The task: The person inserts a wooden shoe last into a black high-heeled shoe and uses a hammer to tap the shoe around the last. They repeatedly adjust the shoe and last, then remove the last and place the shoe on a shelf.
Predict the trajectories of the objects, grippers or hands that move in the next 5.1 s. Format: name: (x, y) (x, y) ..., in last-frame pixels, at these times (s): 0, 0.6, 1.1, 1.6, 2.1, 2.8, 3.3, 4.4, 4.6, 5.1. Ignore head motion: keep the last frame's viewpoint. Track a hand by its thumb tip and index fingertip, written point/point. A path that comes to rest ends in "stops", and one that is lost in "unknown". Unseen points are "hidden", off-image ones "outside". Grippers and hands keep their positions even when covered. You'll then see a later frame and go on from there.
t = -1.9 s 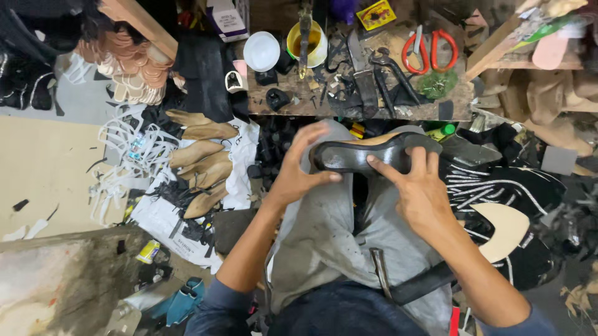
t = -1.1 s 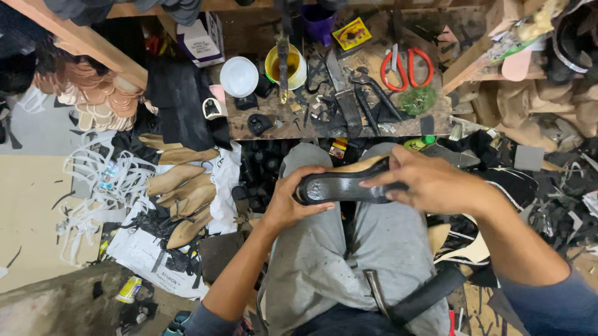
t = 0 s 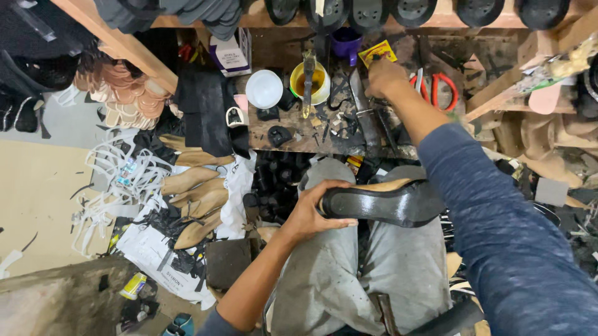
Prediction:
wooden shoe last with black insole: (381, 203) (348, 204) (347, 207) (408, 201) (350, 204) (349, 201) (385, 201) (383, 203) (373, 202) (395, 205)
hammer with black handle: (425, 325) (425, 325) (425, 325) (425, 325) (425, 325) (425, 325) (425, 325) (519, 335) (400, 239) (429, 334)
left hand: (352, 226)/(347, 188) (350, 228)/(344, 188) (356, 229)/(348, 190) (355, 221)/(349, 188) (354, 224)/(347, 187) (355, 223)/(347, 186) (355, 223)/(348, 184) (355, 223)/(347, 186) (355, 221)/(349, 185) (369, 225)/(391, 192)
right hand: (359, 95)/(371, 73) (349, 201)/(349, 192) (355, 210)/(352, 198) (347, 207)/(343, 193) (357, 195)/(352, 188) (354, 201)/(350, 189) (385, 262)/(385, 242) (455, 299)/(454, 268) (381, 236)/(382, 230) (436, 313)/(435, 303)

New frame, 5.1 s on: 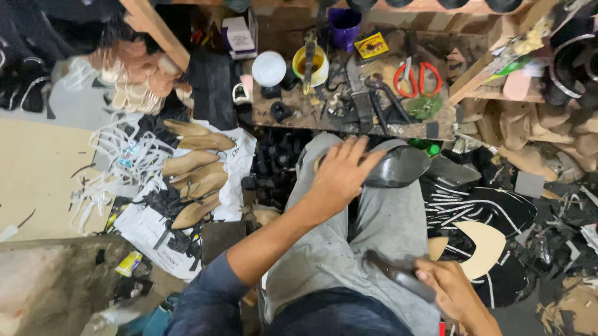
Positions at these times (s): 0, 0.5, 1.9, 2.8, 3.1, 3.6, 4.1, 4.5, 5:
wooden shoe last with black insole: (381, 167) (402, 209) (334, 161) (368, 259) (365, 258) (378, 231) (372, 236) (357, 237) (363, 238)
hammer with black handle: (406, 278) (425, 291) stops
black shoe upper with rhinestone strap and beige lining: (483, 246) (483, 246) (483, 246) (483, 246) (483, 246) (483, 246) (483, 246) (483, 246) (522, 254)
left hand: (358, 188)/(378, 153) (408, 217)/(420, 152) (303, 126)/(329, 122) (365, 236)/(384, 215) (360, 232)/(362, 201) (375, 259)/(362, 203) (364, 263)/(356, 210) (349, 266)/(342, 213) (355, 270)/(342, 215)
right hand: (416, 268)/(416, 263) (370, 262)/(398, 231) (350, 241)/(378, 185) (378, 212)/(372, 179) (365, 205)/(372, 210) (400, 175)/(397, 189) (470, 241)/(465, 237) (498, 258)/(519, 266) (534, 249)/(534, 254)

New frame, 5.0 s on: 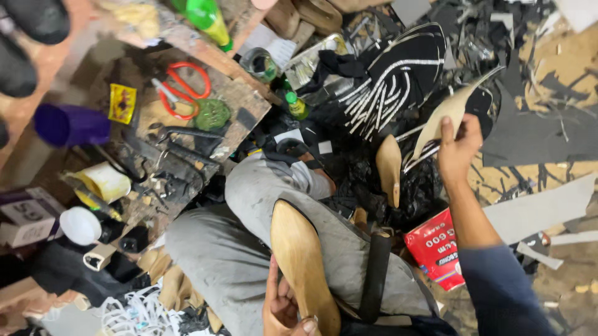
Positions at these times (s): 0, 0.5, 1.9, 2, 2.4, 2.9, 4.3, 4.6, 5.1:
wooden shoe last with black insole: (303, 265) (264, 316) outside outside (272, 329) hidden (295, 324) outside outside
black shoe upper with rhinestone strap and beige lining: (448, 112) (311, 178) (337, 162) (333, 162) (243, 148) (240, 288) (277, 263) (279, 269) (293, 258)
left hand: (309, 316)/(274, 259) outside/(242, 312) (209, 309)/(226, 290) (211, 305)/(227, 285) (222, 281)/(222, 270) (230, 284)/(228, 268) (255, 325)/(256, 333) outside (275, 333)/(277, 324)
right hand: (445, 111)/(451, 113) (304, 214)/(299, 207) (328, 159)/(325, 150) (327, 164)/(323, 153) (278, 208)/(263, 190) outside/(132, 297) (299, 278)/(298, 275) (295, 296)/(283, 287) (318, 291)/(303, 283)

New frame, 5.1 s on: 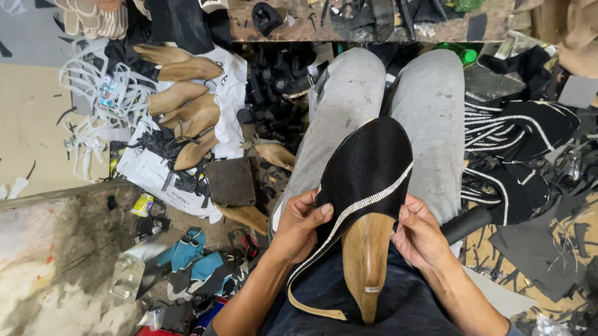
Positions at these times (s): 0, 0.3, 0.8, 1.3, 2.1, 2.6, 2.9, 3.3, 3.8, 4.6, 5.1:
wooden shoe last with black insole: (366, 238) (366, 240) (388, 222) (362, 238) (362, 262) (363, 234) (361, 237) (310, 272) (304, 285) (341, 274) (413, 282)
black shoe upper with rhinestone strap and beige lining: (367, 171) (368, 171) (388, 151) (365, 169) (365, 203) (362, 167) (360, 167) (298, 204) (293, 215) (346, 206) (422, 226)
left hand: (330, 207)/(333, 203) (328, 208)/(328, 208) (350, 179)/(349, 183) (327, 200)/(329, 197) (324, 226)/(321, 221) (322, 204)/(325, 204) (325, 204)/(329, 197) (303, 215)/(317, 210) (321, 220)/(323, 221) (324, 222)/(329, 208) (367, 248)/(362, 247)
right hand: (404, 208)/(385, 194) (404, 208)/(387, 194) (404, 191)/(393, 181) (395, 206)/(385, 199) (404, 226)/(392, 207) (401, 196)/(388, 193) (395, 199)/(384, 200) (357, 227)/(357, 223) (350, 233)/(349, 227) (447, 196)/(386, 136) (487, 155)/(471, 185)

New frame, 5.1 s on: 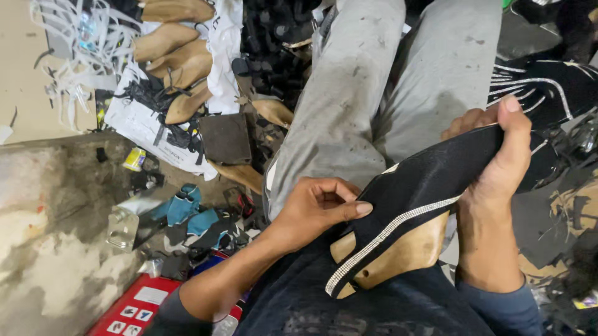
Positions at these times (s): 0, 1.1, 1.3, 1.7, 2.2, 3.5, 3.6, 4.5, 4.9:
wooden shoe last with black insole: (409, 243) (412, 246) (407, 234) (363, 149) (381, 95) outside outside outside outside
black shoe upper with rhinestone strap and beige lining: (425, 187) (431, 202) (411, 180) (369, 54) (374, 62) outside outside outside outside
left hand: (364, 207)/(359, 207) (384, 228)/(398, 185) (350, 189)/(375, 149) (306, 92)/(391, 92) (296, 27)/outside outside outside outside outside
right hand: (511, 110)/(486, 144) (517, 109)/(480, 145) (484, 79)/(462, 119) (500, 7)/outside (411, 127)/(375, 117) (382, 99)/(374, 93) (383, 93)/(375, 86) outside outside

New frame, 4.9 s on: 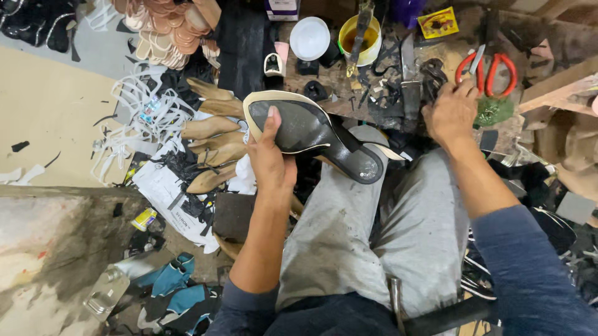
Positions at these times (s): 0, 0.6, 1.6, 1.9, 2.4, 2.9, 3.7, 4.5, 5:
wooden shoe last with black insole: (318, 137) (317, 139) (334, 149) (367, 147) (379, 151) (408, 172) (417, 169) (414, 165) (398, 154)
black shoe upper with rhinestone strap and beige lining: (292, 123) (295, 129) (313, 138) (368, 134) (382, 142) (411, 163) (419, 160) (418, 153) (400, 141)
black metal lasting pincers: (433, 79) (388, 184) (388, 202) outside (460, 319) (479, 262) (483, 215) (422, 184) (418, 201)
left hand: (273, 113)/(271, 105) (276, 120)/(275, 114) (298, 128)/(292, 118) (368, 136)/(361, 107) (390, 145)/(382, 118) (422, 176)/(429, 141) (424, 170)/(444, 134) (400, 178)/(442, 131) (395, 143)/(420, 107)
right hand: (423, 105)/(446, 87) (387, 187)/(384, 185) (380, 201)/(377, 209) (449, 313)/(439, 309) (434, 288)/(426, 281) (449, 246)/(443, 234) (442, 212)/(469, 202) (400, 191)/(422, 191) (402, 210)/(417, 201)

